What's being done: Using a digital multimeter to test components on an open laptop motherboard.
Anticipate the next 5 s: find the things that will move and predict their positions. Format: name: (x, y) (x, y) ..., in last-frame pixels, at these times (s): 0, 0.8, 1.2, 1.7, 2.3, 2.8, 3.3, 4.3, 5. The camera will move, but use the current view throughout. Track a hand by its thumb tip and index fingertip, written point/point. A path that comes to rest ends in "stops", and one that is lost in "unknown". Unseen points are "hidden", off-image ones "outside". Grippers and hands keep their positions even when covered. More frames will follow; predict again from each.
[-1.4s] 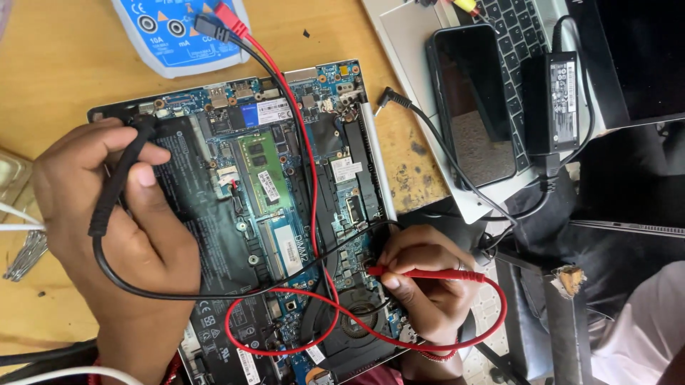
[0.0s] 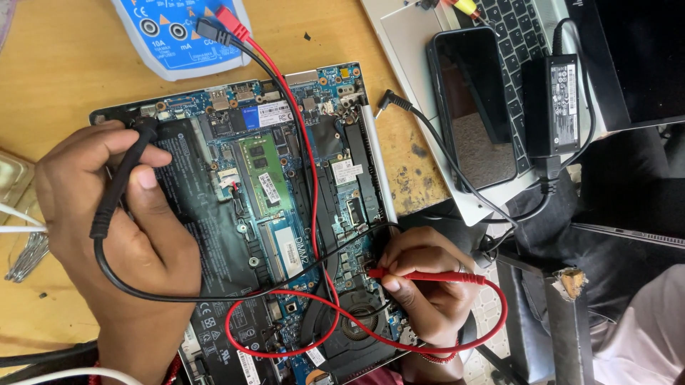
red multimeter probe: (423, 276) (430, 272) (422, 275) (421, 274) (422, 274) (424, 274) (424, 275) (424, 275) (451, 292)
left hand: (133, 168)/(129, 140) (130, 169)/(128, 139) (129, 169)/(128, 141) (132, 169)/(127, 142) (131, 170)/(130, 141) (133, 170)/(129, 142) (128, 173)/(128, 143) (121, 175)/(133, 148) (122, 177)/(132, 146)
right hand: (388, 276)/(392, 274) (396, 272)/(399, 268) (389, 264)/(387, 257) (393, 264)/(387, 258) (395, 263)/(388, 259) (396, 261)/(390, 258) (395, 265)/(389, 259) (392, 265)/(389, 259) (420, 274)/(425, 269)

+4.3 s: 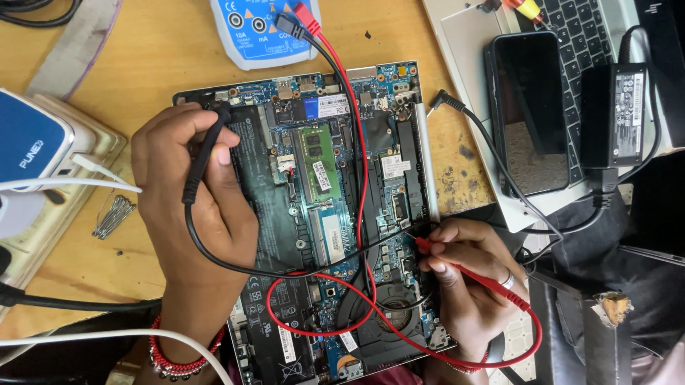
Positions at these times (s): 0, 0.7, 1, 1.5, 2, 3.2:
red multimeter probe: (469, 274) (498, 293) (441, 349) (392, 358) (390, 354) (388, 352)
right hand: (438, 260)/(433, 255) (466, 272)/(471, 268) (420, 348)/(420, 330) (357, 356)/(364, 344) (355, 347)/(360, 346) (352, 343)/(358, 339)

